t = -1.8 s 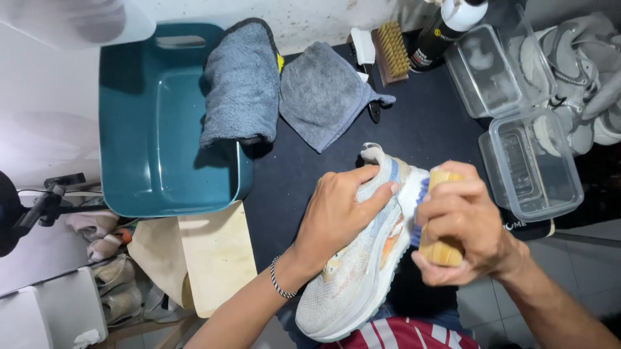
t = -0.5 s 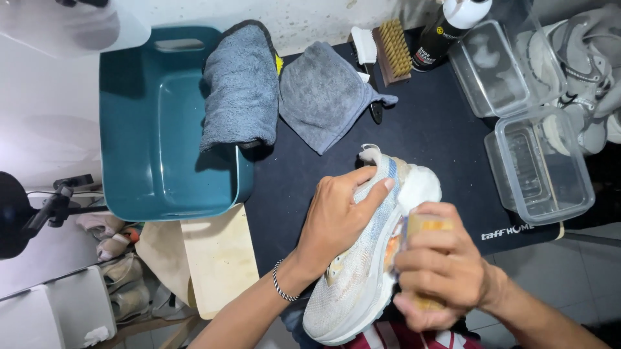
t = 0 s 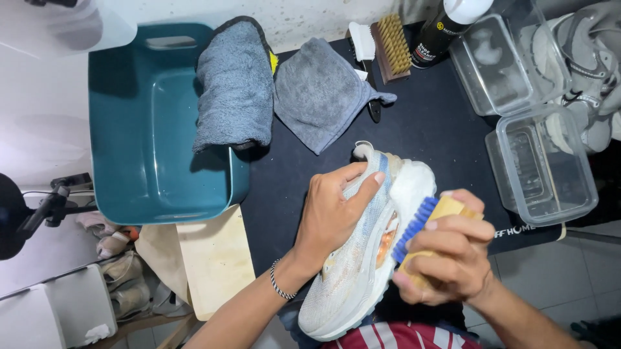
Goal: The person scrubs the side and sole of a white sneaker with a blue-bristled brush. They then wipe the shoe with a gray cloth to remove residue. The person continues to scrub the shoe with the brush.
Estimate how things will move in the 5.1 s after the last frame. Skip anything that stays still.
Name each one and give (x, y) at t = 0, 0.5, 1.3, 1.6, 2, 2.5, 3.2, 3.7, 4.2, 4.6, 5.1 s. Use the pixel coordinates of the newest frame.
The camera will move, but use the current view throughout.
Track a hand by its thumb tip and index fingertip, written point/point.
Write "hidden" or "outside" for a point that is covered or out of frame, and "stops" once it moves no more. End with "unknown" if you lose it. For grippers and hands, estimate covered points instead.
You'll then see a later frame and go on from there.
white sneaker: (363, 250) (372, 238) (373, 237) (370, 241) (361, 245) (367, 249) (360, 233) (364, 245) (370, 248) (366, 246) (367, 243)
wooden brush with blue bristles: (431, 237) (453, 192) (433, 226) (455, 184) (452, 166) (448, 165) (458, 173) (438, 215) (444, 216) (419, 228) (442, 206)
left hand: (380, 173)/(343, 198) (384, 168)/(345, 188) (382, 165)/(344, 186) (381, 169)/(346, 190) (378, 173)/(349, 196) (379, 179)/(374, 176) (401, 172)/(379, 175) (409, 184)/(383, 195) (414, 187)/(391, 205) (405, 183)/(388, 193) (406, 182)/(387, 197)
right hand: (396, 272)/(413, 263) (430, 216)/(444, 216) (402, 257)/(416, 255) (410, 204)/(430, 205) (428, 154)/(436, 160) (419, 181)/(424, 182) (446, 169)/(442, 175) (399, 233)/(405, 231) (411, 232)/(416, 230) (378, 254)/(385, 249) (407, 231)/(409, 228)

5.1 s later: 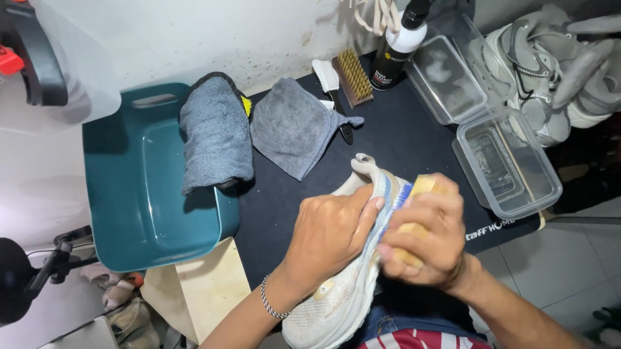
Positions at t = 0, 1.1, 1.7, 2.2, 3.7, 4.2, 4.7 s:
wooden brush with blue bristles: (411, 217) (426, 183) (418, 239) (400, 256) (426, 183) (421, 179) (417, 179)
left hand: (376, 199)/(362, 215) (380, 215)/(368, 201) (380, 211)/(358, 212) (377, 208)/(351, 212) (382, 209)/(357, 216) (382, 212)/(361, 216) (392, 215)/(372, 219)
right hand: (383, 244)/(387, 241) (432, 177)/(422, 190) (388, 263)/(392, 259) (373, 291)/(375, 285) (433, 181)/(425, 193) (419, 160)/(416, 180) (422, 161)/(417, 180)

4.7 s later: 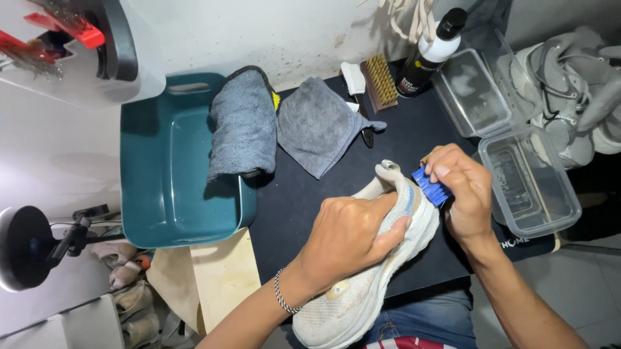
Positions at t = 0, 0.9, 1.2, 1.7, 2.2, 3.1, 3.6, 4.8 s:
wooden brush with blue bristles: (435, 184) (433, 183) (447, 203) (444, 205) (452, 195) (461, 189) (456, 204) (434, 181)
left hand: (410, 216)/(388, 219) (415, 217)/(394, 216) (408, 216)/(389, 221) (398, 206)/(385, 214) (402, 203)/(387, 222) (410, 209)/(389, 214) (401, 209)/(385, 213) (390, 197)/(377, 197)
right hand: (442, 166)/(434, 185) (434, 163)/(429, 183) (432, 217)/(427, 221) (432, 226)/(426, 224) (429, 197)/(431, 202) (440, 183)/(442, 190) (443, 213)/(440, 216) (436, 166)/(432, 182)

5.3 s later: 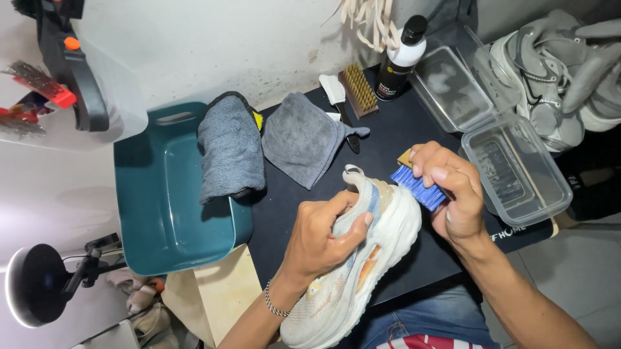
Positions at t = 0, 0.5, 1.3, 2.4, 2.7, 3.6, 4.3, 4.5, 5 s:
white sneaker: (355, 262) (358, 270) (354, 276) (355, 270) (355, 268) (356, 273) (362, 279) (356, 276) (349, 267)
wooden brush with blue bristles: (421, 182) (435, 199) (431, 209) (418, 191) (413, 188) (425, 203) (411, 194) (431, 210) (401, 213)
left hand: (368, 213)/(362, 215) (376, 231)/(366, 224) (377, 232)/(372, 224) (365, 222)/(368, 218) (369, 221)/(369, 216) (368, 227)/(369, 223) (379, 242)/(373, 233) (378, 238)/(373, 229) (368, 212)/(366, 208)
right hand: (438, 173)/(432, 190) (444, 209)/(437, 223) (415, 213)/(424, 225) (415, 174)/(416, 191) (415, 168)/(415, 186) (410, 195)/(419, 209) (402, 176)/(411, 192) (420, 212)/(430, 230) (372, 226)/(384, 231)

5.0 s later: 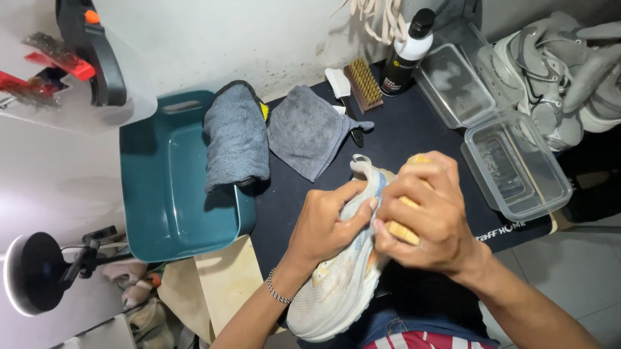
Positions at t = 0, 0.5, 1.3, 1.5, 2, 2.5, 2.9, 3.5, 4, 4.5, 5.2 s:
wooden brush with blue bristles: (406, 202) (406, 204) (377, 291) (382, 245) (378, 283) (379, 233) (376, 246) (395, 189) (381, 226) (397, 185) (384, 280)
left hand: (372, 202)/(369, 198) (360, 189)/(349, 202) (348, 189)/(336, 211) (350, 189)/(339, 209) (349, 191)/(342, 210) (350, 191)/(340, 211) (348, 190)/(339, 211) (351, 194)/(343, 213) (349, 191)/(340, 211) (349, 190)/(340, 211) (351, 194)/(345, 212)
right hand: (377, 213)/(388, 218) (373, 231)/(383, 217) (381, 345)/(383, 324) (376, 281)/(384, 267) (375, 325)/(384, 313) (369, 264)/(381, 257) (367, 274)/(376, 270) (371, 211)/(390, 205) (369, 255)/(378, 250) (373, 203)/(392, 199) (388, 328)/(398, 315)

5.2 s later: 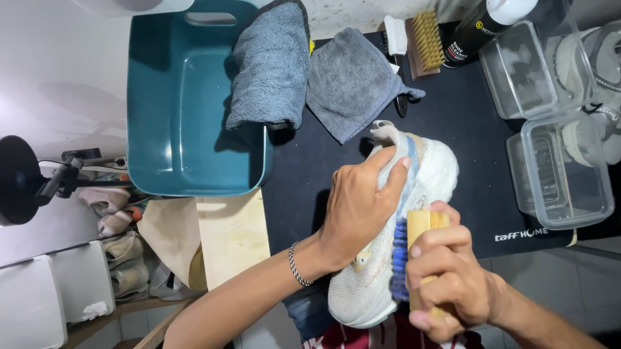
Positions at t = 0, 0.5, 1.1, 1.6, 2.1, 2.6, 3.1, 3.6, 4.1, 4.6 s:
white sneaker: (386, 227) (387, 228) (386, 228) (385, 228) (386, 230) (386, 229) (385, 220) (388, 218) (389, 219) (384, 198)
wooden brush with blue bristles: (419, 260) (420, 264) (425, 257) (419, 288) (424, 231) (463, 172) (463, 177) (475, 156) (461, 171) (459, 148)
left hand: (402, 161)/(389, 180) (398, 158)/(383, 181) (395, 156)/(378, 181) (395, 157)/(380, 182) (396, 157)/(380, 182) (395, 156)/(375, 181) (390, 146)/(370, 172) (391, 148)/(373, 174) (396, 151)/(380, 172) (402, 145)/(387, 153)
right hand: (417, 310)/(429, 299) (419, 308)/(426, 301) (422, 307)/(428, 299) (418, 347)/(430, 335) (414, 266)/(422, 263) (438, 193)/(455, 197) (433, 196)/(448, 199) (439, 178)/(459, 180) (425, 202)/(440, 200) (434, 174)/(452, 172)

